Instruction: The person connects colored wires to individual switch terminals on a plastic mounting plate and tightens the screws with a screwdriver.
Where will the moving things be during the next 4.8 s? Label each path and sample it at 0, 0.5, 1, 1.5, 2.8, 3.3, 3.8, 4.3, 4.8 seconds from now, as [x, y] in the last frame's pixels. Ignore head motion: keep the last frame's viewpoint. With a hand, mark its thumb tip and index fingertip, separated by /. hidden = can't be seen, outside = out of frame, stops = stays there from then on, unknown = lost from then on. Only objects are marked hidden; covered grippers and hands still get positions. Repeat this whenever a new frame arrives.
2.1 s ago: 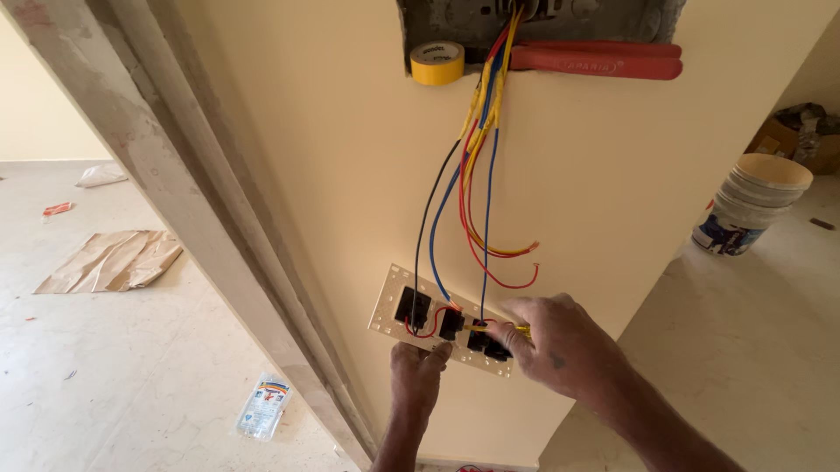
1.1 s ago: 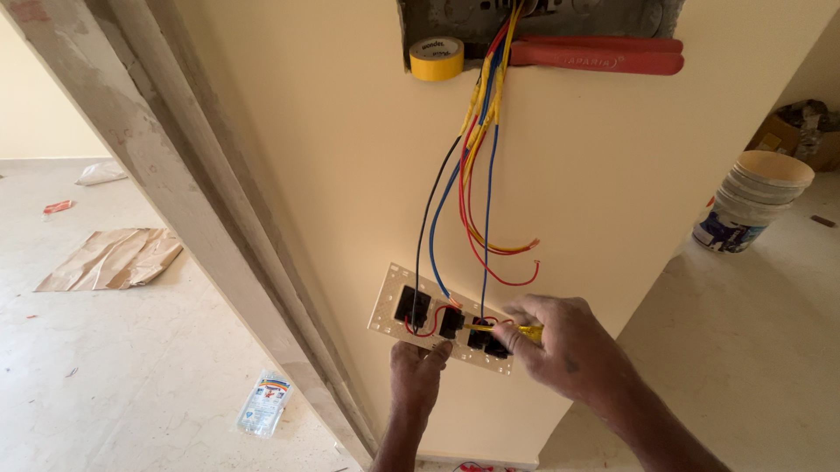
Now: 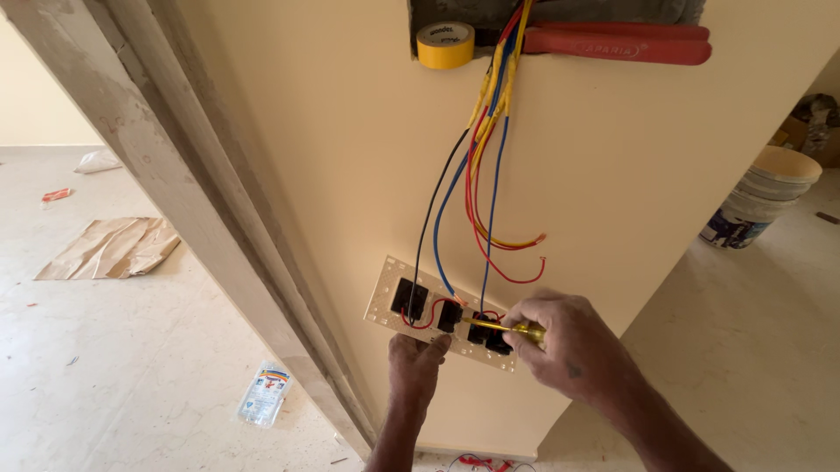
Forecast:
cream switch mounting plate: [445, 316] [445, 316] [444, 318] [459, 326] [466, 328] [474, 332] [473, 336] [465, 335] [474, 335]
yellow screwdriver: [509, 329] [507, 328] [554, 283] [535, 325] [529, 321] [523, 319] [529, 322] [512, 322] [516, 314]
single red wire: [476, 236] [476, 236] [476, 236] [495, 222] [490, 216] [493, 221] [501, 220] [488, 223] [503, 220]
left hand: [448, 336]/[445, 337] [448, 336]/[446, 336] [449, 338]/[448, 341] [459, 340]/[459, 360] [455, 346]/[474, 337] [464, 339]/[477, 329] [466, 344]/[476, 331] [461, 344]/[465, 330] [471, 346]/[475, 335]
right hand: [502, 335]/[505, 325] [500, 337]/[501, 320] [539, 299]/[553, 271] [503, 335]/[504, 339] [498, 333]/[496, 337] [507, 330]/[509, 324] [500, 333]/[498, 325] [495, 335]/[500, 328] [499, 334]/[499, 333]

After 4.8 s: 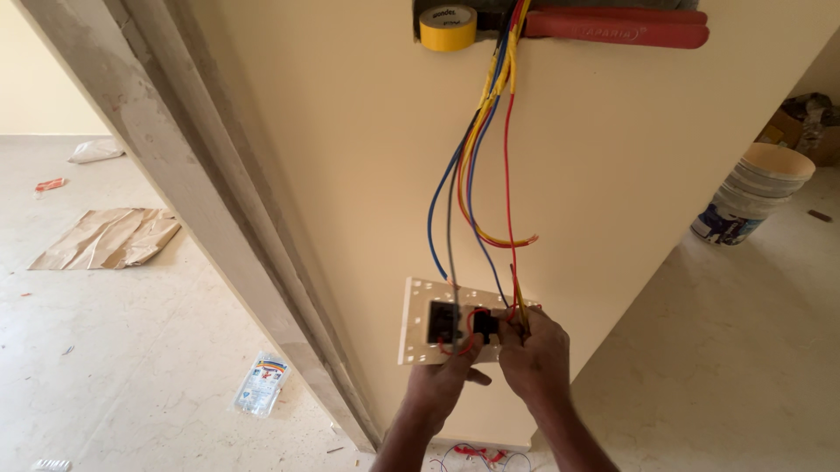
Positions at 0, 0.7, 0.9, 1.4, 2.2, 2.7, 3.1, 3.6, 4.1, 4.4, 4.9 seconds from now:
cream switch mounting plate: [478, 325] [463, 321] [459, 326] [457, 321] [453, 317] [453, 315] [454, 314] stops
yellow screwdriver: [520, 304] [504, 295] [500, 298] [565, 336] [535, 332] [523, 318] [522, 316] [525, 318] stops
single red wire: [509, 210] [492, 209] stops
left hand: [475, 336]/[479, 325] [462, 333]/[466, 320] [458, 334]/[460, 319] [452, 330]/[450, 317] [450, 326]/[450, 318] [452, 327]/[451, 317] stops
right hand: [503, 324]/[503, 324] [490, 321]/[487, 318] [482, 323]/[482, 323] [567, 352]/[572, 325] [532, 347]/[538, 326] [519, 331]/[537, 310] [524, 329]/[532, 306] [517, 334]/[531, 309] [532, 330]/[569, 329] [526, 332]/[566, 332] [531, 340]/[527, 314]

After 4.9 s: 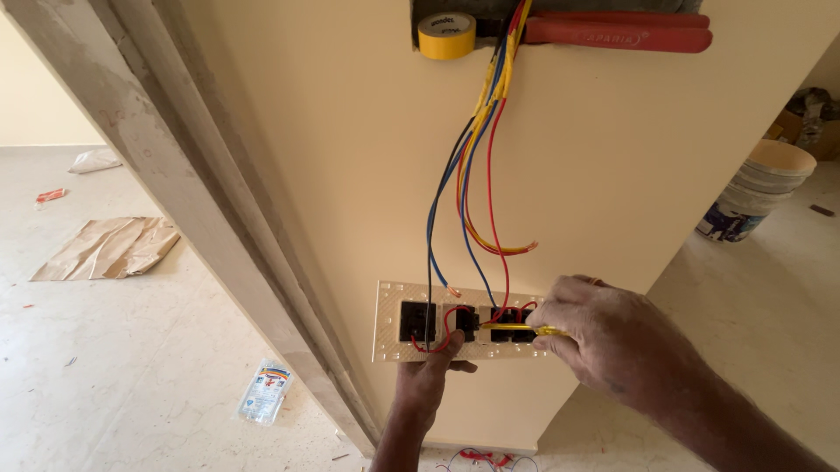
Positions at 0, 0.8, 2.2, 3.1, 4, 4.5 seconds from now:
right hand: [532, 348]/[527, 321] [531, 332]/[560, 331] [523, 344]/[536, 321] [530, 354]/[543, 343] [533, 353]/[551, 329] [528, 358]/[541, 337]

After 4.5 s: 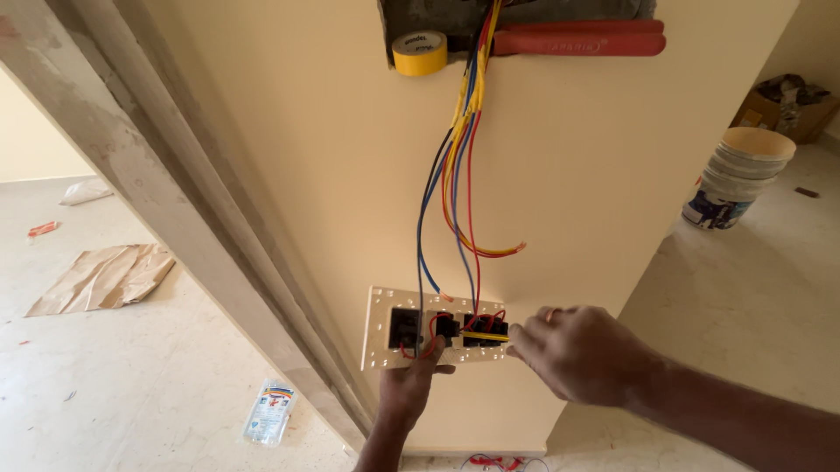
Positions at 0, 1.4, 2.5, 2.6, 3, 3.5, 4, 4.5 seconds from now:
cream switch mounting plate: [437, 329] [473, 306] [446, 304] stops
yellow screwdriver: [504, 337] [474, 234] [532, 157] [540, 149] [512, 154] [523, 162] [536, 161] [577, 160]
single red wire: [470, 220] [470, 220] [476, 139] [479, 134] [475, 122] [458, 155] [484, 176] [479, 101]
yellow wire: hidden hidden hidden hidden hidden [507, 119] [508, 131] [528, 117]
yellow wire: hidden hidden hidden hidden hidden [504, 120] [505, 131] [525, 118]
pair of red wires: [445, 205] [443, 197] [490, 123] [495, 120] [501, 133] [505, 147] [505, 146] [510, 128]
pair of blue wires: [421, 216] [421, 216] [468, 155] [464, 152] [469, 134] [494, 162] [473, 189] [462, 132]
left hand: [439, 341]/[438, 330] [491, 334]/[488, 333] [502, 132]/[479, 134] [494, 124]/[486, 124] [465, 150]/[466, 132] [463, 154]/[475, 130] [468, 136]/[494, 124] [473, 121]/[457, 88]
right hand: [515, 357]/[527, 335] [463, 239]/[470, 209] [481, 175]/[473, 176] [498, 176]/[494, 166] [493, 159]/[496, 183] [477, 171]/[471, 162] [493, 178]/[493, 180] [512, 162]/[509, 145]

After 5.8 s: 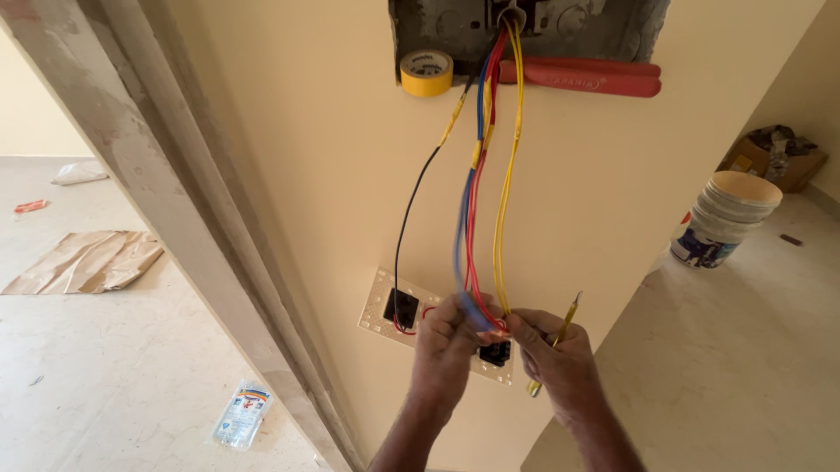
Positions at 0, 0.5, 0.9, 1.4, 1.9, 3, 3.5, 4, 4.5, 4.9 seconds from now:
yellow screwdriver: [559, 336] [564, 360] [555, 368] [575, 382] [552, 391] [540, 396] [538, 407] [552, 397] [571, 381] [583, 385]
yellow wire: [504, 203] [507, 214] [511, 215] [505, 226] stops
yellow wire: [500, 203] [503, 214] [507, 213] [489, 225] [484, 225] stops
pair of blue wires: [459, 229] [430, 231] stops
left hand: [483, 312]/[491, 303] [491, 311]/[487, 305] [513, 330]/[509, 324] [499, 334]/[493, 332] [510, 337]/[508, 335] [506, 335]/[505, 330] [510, 335]/[508, 332] [507, 332]/[507, 330] [513, 336]/[511, 332] [514, 336]/[513, 334]
right hand: [515, 321]/[500, 318] [519, 336]/[512, 328] [522, 344]/[509, 344] [533, 355]/[525, 353] [521, 356]/[520, 364] [519, 358]/[523, 358] [522, 361]/[527, 359] [519, 354]/[524, 345] [528, 349]/[521, 344] [526, 360]/[525, 347]

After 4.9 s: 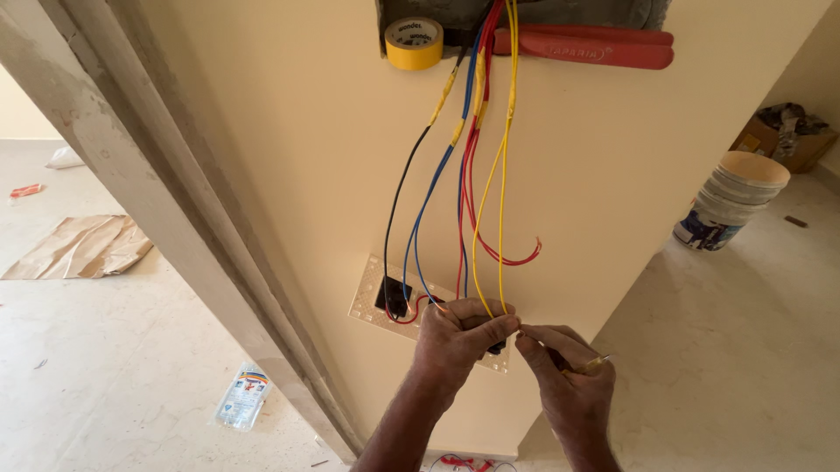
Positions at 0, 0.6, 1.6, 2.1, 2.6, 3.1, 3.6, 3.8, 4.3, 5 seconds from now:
yellow screwdriver: [585, 366] [578, 381] [564, 346] [570, 363] [515, 395] [534, 394] [544, 391] [526, 385] [530, 373] [551, 371]
yellow wire: [480, 207] [480, 205] [483, 202] [486, 207] [498, 207] [494, 205] [498, 211] [494, 208] [492, 212] [500, 211]
left hand: [513, 317]/[513, 316] [514, 319]/[513, 317] [498, 292]/[489, 274] [488, 302]/[491, 310] [504, 323]/[496, 323] [496, 314]/[490, 319] [498, 316]/[490, 318] [497, 315]/[492, 319] [489, 312]/[482, 317] [499, 308]/[493, 317]
right hand: [526, 342]/[525, 328] [524, 340]/[536, 321] [530, 319]/[514, 322] [533, 336]/[530, 318] [505, 348]/[515, 343] [493, 355]/[516, 325] [504, 356]/[517, 331] [502, 339]/[509, 332] [493, 347]/[506, 328] [505, 337]/[515, 323]

